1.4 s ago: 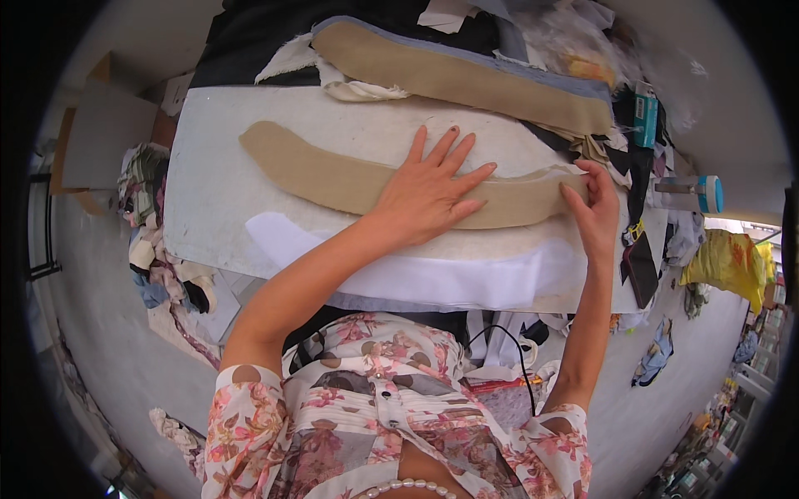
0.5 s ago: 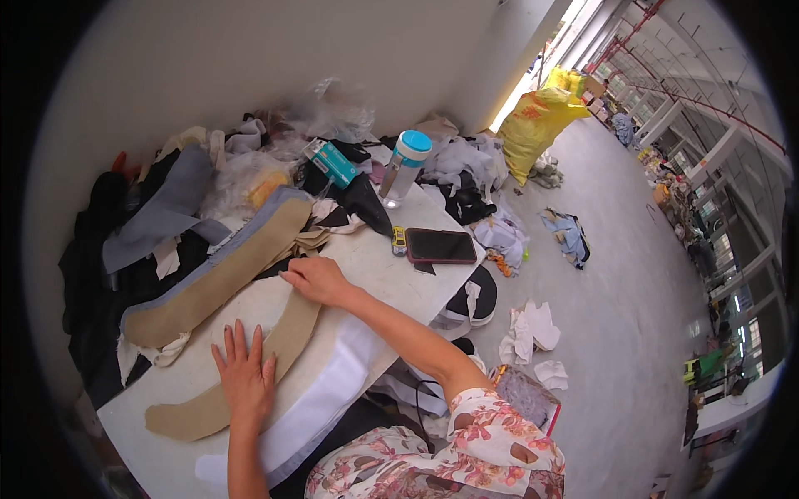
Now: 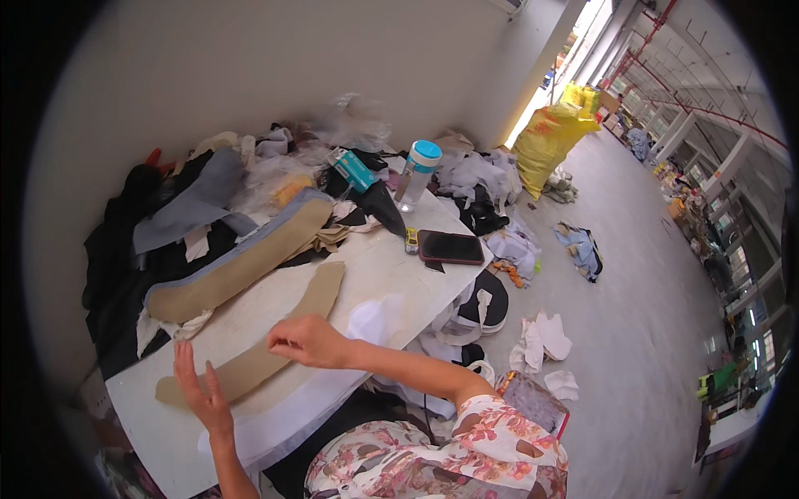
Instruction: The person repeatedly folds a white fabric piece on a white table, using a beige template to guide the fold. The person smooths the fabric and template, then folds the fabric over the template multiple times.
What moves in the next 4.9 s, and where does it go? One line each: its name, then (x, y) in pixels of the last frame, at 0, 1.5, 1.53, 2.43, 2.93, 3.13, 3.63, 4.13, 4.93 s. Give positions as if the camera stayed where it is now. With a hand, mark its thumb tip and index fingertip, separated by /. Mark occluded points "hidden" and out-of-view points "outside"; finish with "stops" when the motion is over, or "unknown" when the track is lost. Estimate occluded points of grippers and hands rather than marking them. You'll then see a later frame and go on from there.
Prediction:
long sheer white fabric strip: (312, 393) (257, 421) (256, 425) (284, 374) (281, 422) (283, 423) (251, 446) stops
curved sheer white fabric strip: hidden hidden hidden hidden hidden hidden (289, 406) (309, 396) (243, 400)
left hand: (206, 371)/(186, 346) (217, 449)/(199, 438) (218, 452)/(204, 440) (190, 381)/(198, 368) (185, 453)/(188, 444) (180, 463)/(182, 457) (233, 447)/(220, 438) (314, 418)/(303, 402) (178, 405)/(182, 411)
right hand: (274, 353)/(275, 348) (231, 417)/(223, 416) (232, 420)/(223, 419) (388, 325)/(390, 315) (396, 319)/(397, 314) (410, 297)/(412, 292) (346, 400)/(335, 387) (323, 403)/(315, 388) (302, 365)/(277, 347)

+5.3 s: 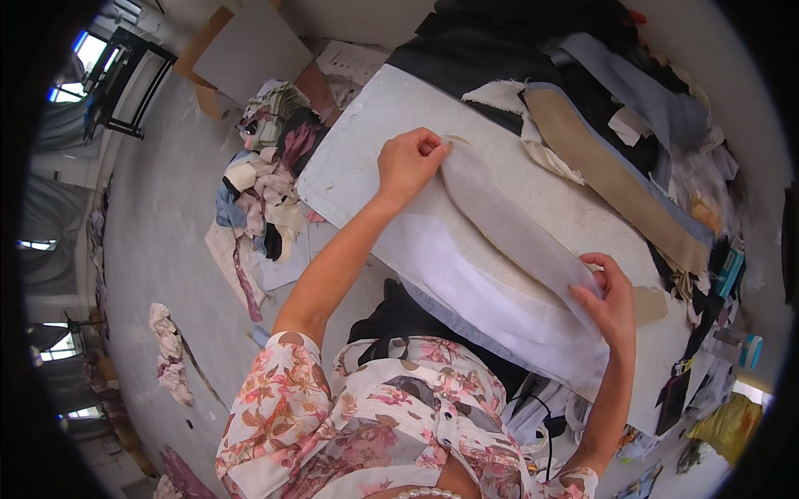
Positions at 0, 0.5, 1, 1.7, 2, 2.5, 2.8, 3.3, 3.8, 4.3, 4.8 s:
curved beige fabric strip: (612, 175) (612, 175) (612, 175) (612, 175) (612, 175) (612, 175) (612, 175) (612, 175) (612, 175) (628, 195) (612, 182)
curved sheer white fabric strip: (514, 231) (525, 247) (528, 250) (540, 267) (533, 259) (526, 260) (527, 259) (530, 260) (533, 259) (653, 303) (653, 303)
left hand: (447, 147)/(437, 151) (492, 171)/(495, 139) (517, 191)/(521, 149) (565, 256)/(580, 215) (567, 266)/(581, 224) unknown
right hand: (573, 292)/(584, 261) (576, 290)/(585, 261) (583, 287)/(595, 260) (592, 289)/(609, 261) (624, 311)/(638, 284) (648, 313)/(662, 291) (649, 309)/(665, 290) (663, 280)/(654, 289) (618, 189)/(622, 186) (566, 116)/(568, 114) (600, 124)/(605, 93)

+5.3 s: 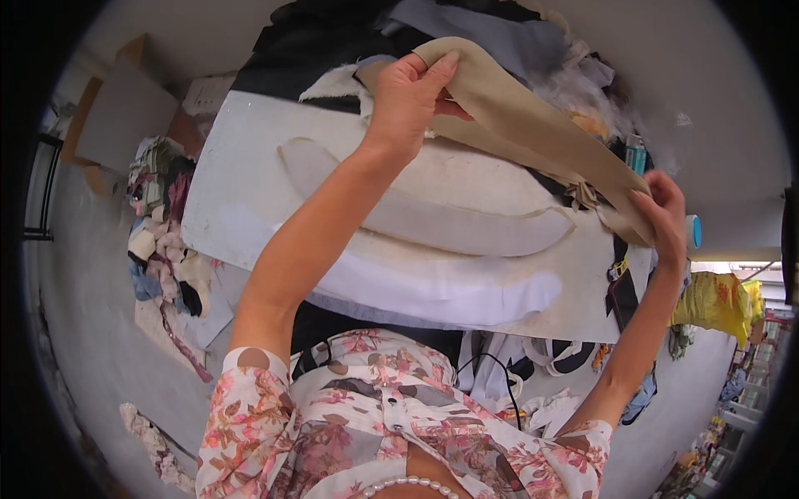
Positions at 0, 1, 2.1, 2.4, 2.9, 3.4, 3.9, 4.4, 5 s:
curved beige fabric strip: (549, 135) (401, 211) (416, 223) (420, 225) (417, 228) (418, 222) (412, 222) stops
left hand: (456, 51)/(467, 58) (302, 145)/(299, 148) unknown
right hand: (632, 192)/(641, 189) (472, 245)/(483, 231) (489, 242)/(498, 221) (490, 240)/(498, 219) (488, 234)/(499, 215) (539, 248)/(546, 230) (533, 231)/(543, 217) (563, 237)/(573, 221) (548, 219)/(553, 219)

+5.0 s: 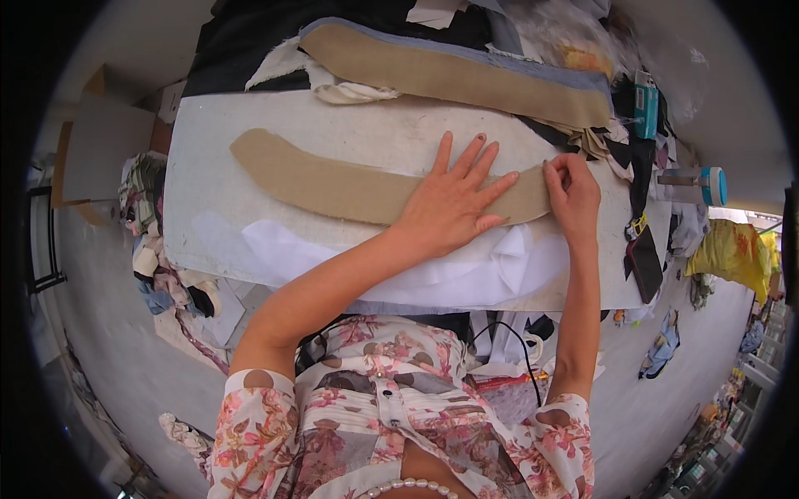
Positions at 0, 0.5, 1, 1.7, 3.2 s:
curved beige fabric strip: (397, 200) (385, 179) stops
curved sheer white fabric strip: (416, 277) (416, 277) (410, 269) (325, 265) (292, 273)
left hand: (501, 221)/(513, 175) (386, 221)/(394, 175) (344, 274)/(357, 245) (244, 262)/(239, 253) (227, 240)/(239, 227)
right hand: (547, 171)/(553, 170) (528, 240)/(549, 224) (580, 272)/(583, 272) (313, 243)/(307, 231) (268, 271)/(261, 242)

